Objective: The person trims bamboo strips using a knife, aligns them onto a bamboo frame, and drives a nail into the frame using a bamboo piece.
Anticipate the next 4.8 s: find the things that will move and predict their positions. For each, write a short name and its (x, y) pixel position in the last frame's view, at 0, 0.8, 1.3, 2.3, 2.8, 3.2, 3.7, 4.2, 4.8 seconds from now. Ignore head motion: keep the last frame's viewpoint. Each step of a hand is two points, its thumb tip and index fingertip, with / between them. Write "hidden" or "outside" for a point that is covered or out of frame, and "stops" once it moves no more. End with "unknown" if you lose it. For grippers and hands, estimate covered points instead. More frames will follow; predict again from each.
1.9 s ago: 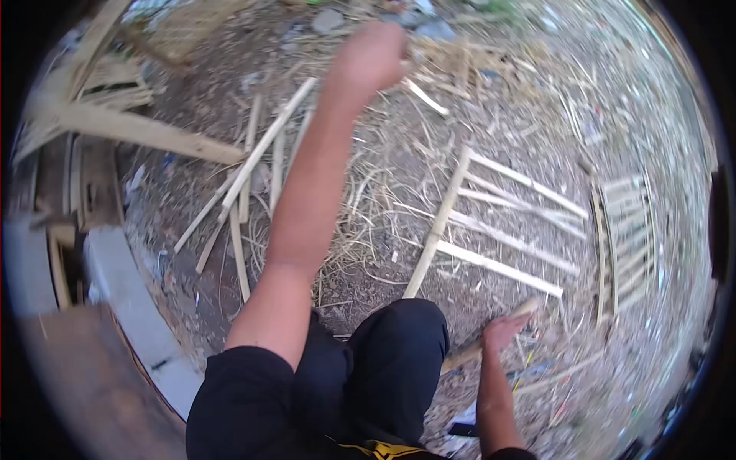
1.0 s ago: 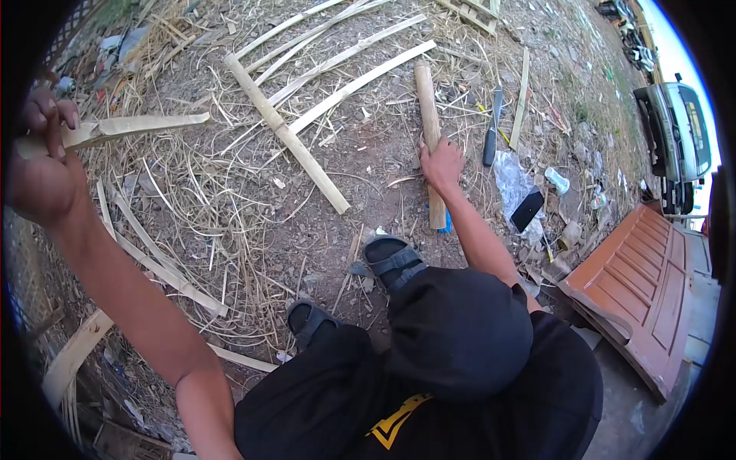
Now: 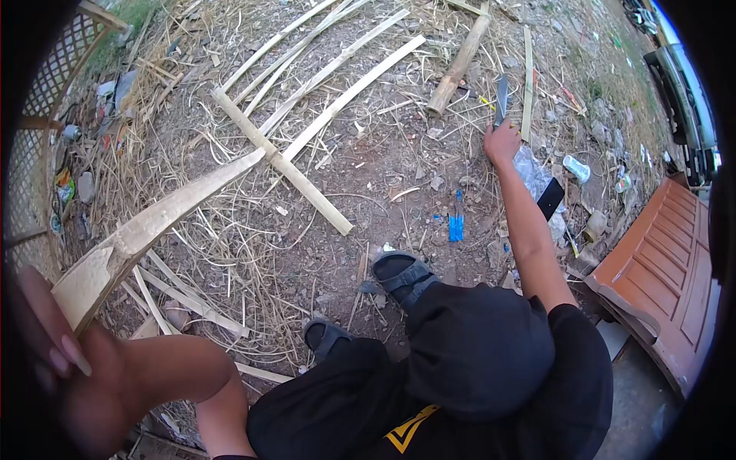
flat bamboo strip with rough node: (155, 221) (333, 176) (435, 99) (372, 128) (358, 125) (367, 131) (363, 137) (380, 157) (380, 166)
black-handled knife: (500, 109) (408, 160) (411, 149) (387, 151) (383, 151) (389, 151) (416, 151) (426, 135) (476, 136)
right hand: (488, 124)/(504, 125) (416, 190)/(426, 185) (402, 187)/(413, 186) (390, 190)/(399, 196) (392, 193)/(402, 203) (393, 193)/(402, 203) (409, 180)/(412, 192) (421, 182)/(424, 188) (423, 192)/(424, 192)

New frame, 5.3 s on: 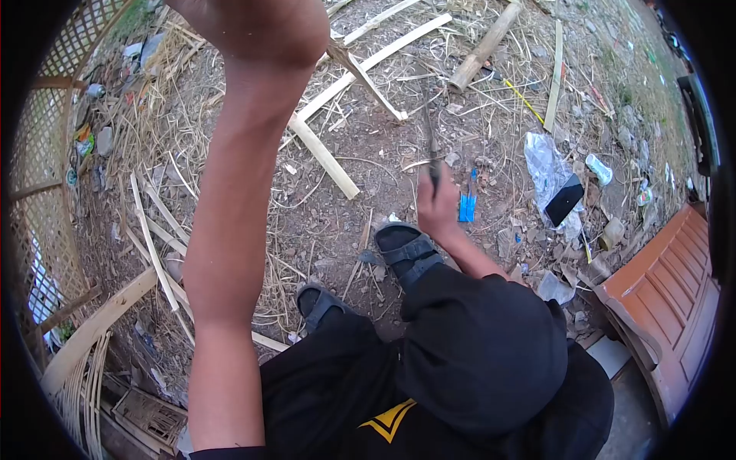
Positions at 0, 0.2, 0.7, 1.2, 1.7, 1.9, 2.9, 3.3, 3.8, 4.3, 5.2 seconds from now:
flat bamboo strip with rough node: (360, 75) (369, 81) (363, 67) (368, 29) (367, 33) (359, 34) (358, 36) (354, 42) (360, 50) (365, 61) (353, 65)
black-handled knife: (430, 136) (412, 113) (413, 134) (414, 112) (410, 112) (423, 93) (412, 93) (412, 116) (415, 144) (476, 66) (431, 105)
right hand: (423, 167)/(427, 170) (419, 165)/(423, 173) (419, 170)/(424, 181) (428, 138)/(421, 150) (414, 147)/(420, 154) (423, 137)/(423, 151) (426, 135)/(424, 154) (420, 151)/(424, 165) (423, 155)/(429, 162) (446, 133)/(437, 147) (430, 157)/(429, 177)

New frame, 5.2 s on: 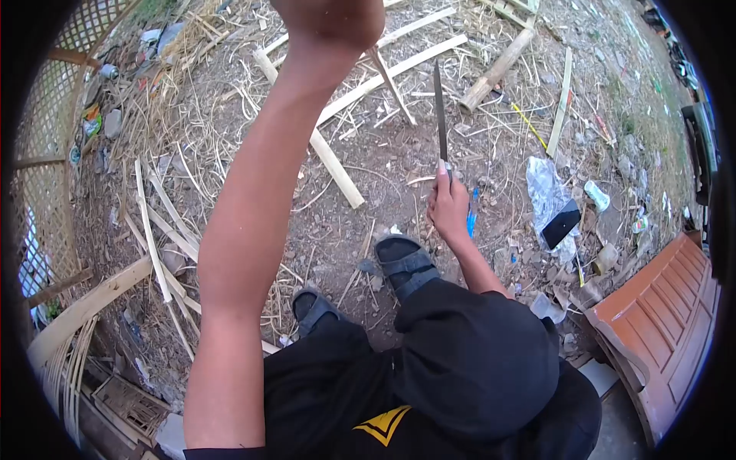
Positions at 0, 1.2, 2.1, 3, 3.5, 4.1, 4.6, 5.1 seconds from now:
flat bamboo strip with rough node: (389, 82) (386, 168) (303, 211) (287, 206) (229, 254) (109, 255) stops
black-handled knife: (442, 124) (478, 115) (358, 143) (349, 129) (566, 101) (398, 165) (401, 215) (395, 218)
pale flat bamboo strip: (148, 232) (148, 232) (148, 232) (148, 232) (148, 232) (144, 231) (142, 230) (129, 241)
left hand: outside (243, 212)/(237, 206) (322, 216)/(316, 242) (313, 207)/(302, 241) (254, 264)/(248, 290) (135, 172)/(101, 182) (147, 267)/(144, 273) (136, 275)/(146, 284)
right hand: (436, 174)/(434, 194) (441, 133)/(443, 138) (388, 182)/(400, 184) (407, 139)/(414, 133) (539, 97)/(542, 108) (406, 213)/(417, 221) (391, 223)/(406, 230) (384, 225)/(402, 230)

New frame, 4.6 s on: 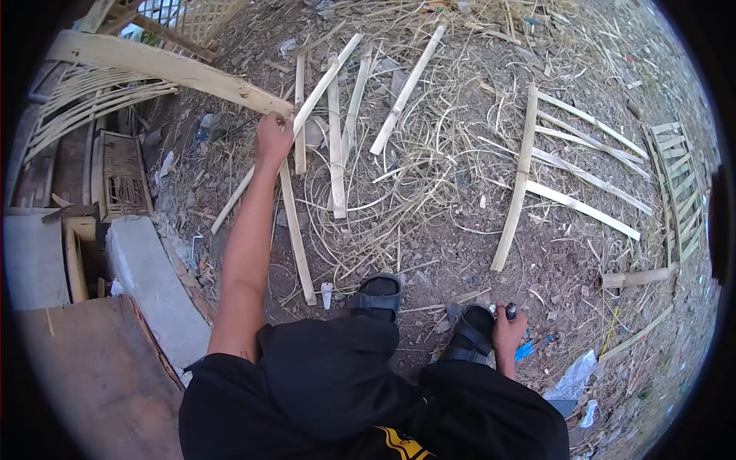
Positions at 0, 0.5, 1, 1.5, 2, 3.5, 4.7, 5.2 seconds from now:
black-handled knife: (511, 306) (507, 304) (505, 300) (573, 194) (493, 192) (499, 169) (506, 219) (625, 184)
pale flat bamboo strip: (322, 86) (308, 81) (338, 40) (568, 147) (571, 163) (555, 139) (545, 134) (535, 137)
left hand: (295, 117)/(284, 116) (286, 112)/(281, 127) outside outside outside/(575, 22) outside outside outside
right hand: (500, 303)/(501, 317) (497, 301)/(501, 315) (494, 299)/(496, 314) (544, 251)/(542, 258) (486, 226)/(489, 238) (489, 227)/(493, 231) (511, 231)/(515, 231) (580, 227)/(557, 227)

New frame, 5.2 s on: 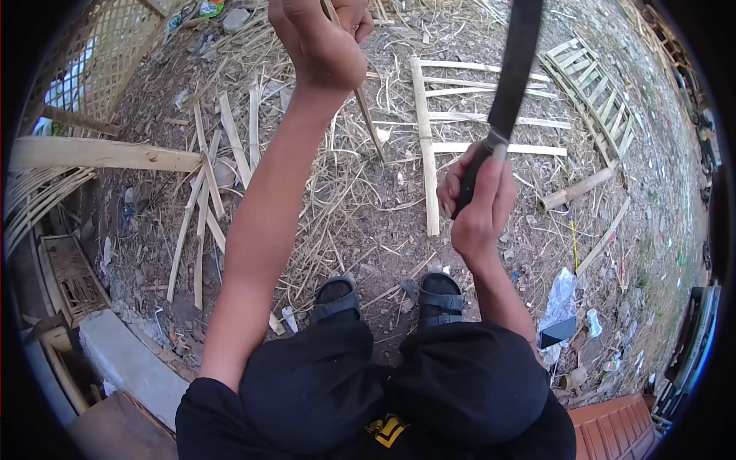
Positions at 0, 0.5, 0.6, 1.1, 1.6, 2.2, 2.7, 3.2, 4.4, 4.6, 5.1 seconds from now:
black-handled knife: (506, 103) (420, 128) (441, 131) (469, 155) (519, 150) (425, 167) (419, 159) (549, 122) (391, 174) (424, 150) (478, 106)
pale flat bamboo strip: (361, 98) (331, 86) (316, 95) (387, 153) (438, 180) (423, 191) (415, 188) (325, 221) (371, 180) (372, 196) (300, 217)
left hand: outside (197, 6)/outside (141, 50)/outside (177, 158)/(226, 123) (411, 198)/(400, 157) (427, 206)/(413, 220) (419, 196)/(408, 217) (321, 248)/(321, 268) (355, 227)/(348, 224) (352, 247)/(345, 244) (303, 264)/(295, 274)
right hand: (475, 159)/(455, 169) (421, 189)/(418, 205) (422, 186)/(418, 201) (452, 147)/(439, 159) (478, 162)/(479, 172) (450, 205)/(458, 213) (470, 169)/(474, 168) (558, 151)/(565, 161) (433, 173)/(440, 168) (461, 152)/(467, 150) (488, 146)/(503, 154)

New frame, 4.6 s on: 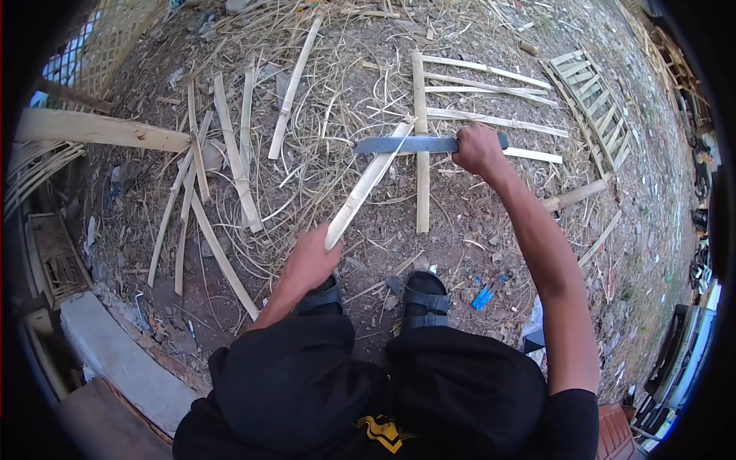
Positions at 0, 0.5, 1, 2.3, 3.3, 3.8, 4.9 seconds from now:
black-handled knife: (420, 145) (479, 106) (355, 174) (341, 185) (326, 183) (495, 108) hidden
pale flat bamboo strip: (363, 187) (288, 205) (362, 178) (356, 174) (348, 187) (307, 213) (333, 231)
left hand: (339, 239)/(332, 236) (288, 254)/(279, 264) (357, 210)/(345, 225) (333, 217)/(322, 209) (341, 225)/(332, 240) (299, 260)/(289, 264) (299, 281)/(289, 281)
right hand: (457, 150)/(463, 148) (485, 146)/(500, 156) (393, 197)/(406, 198) (385, 201)/(392, 198) (376, 201)/(384, 201) (495, 145)/(502, 153) (477, 163)/(483, 171)

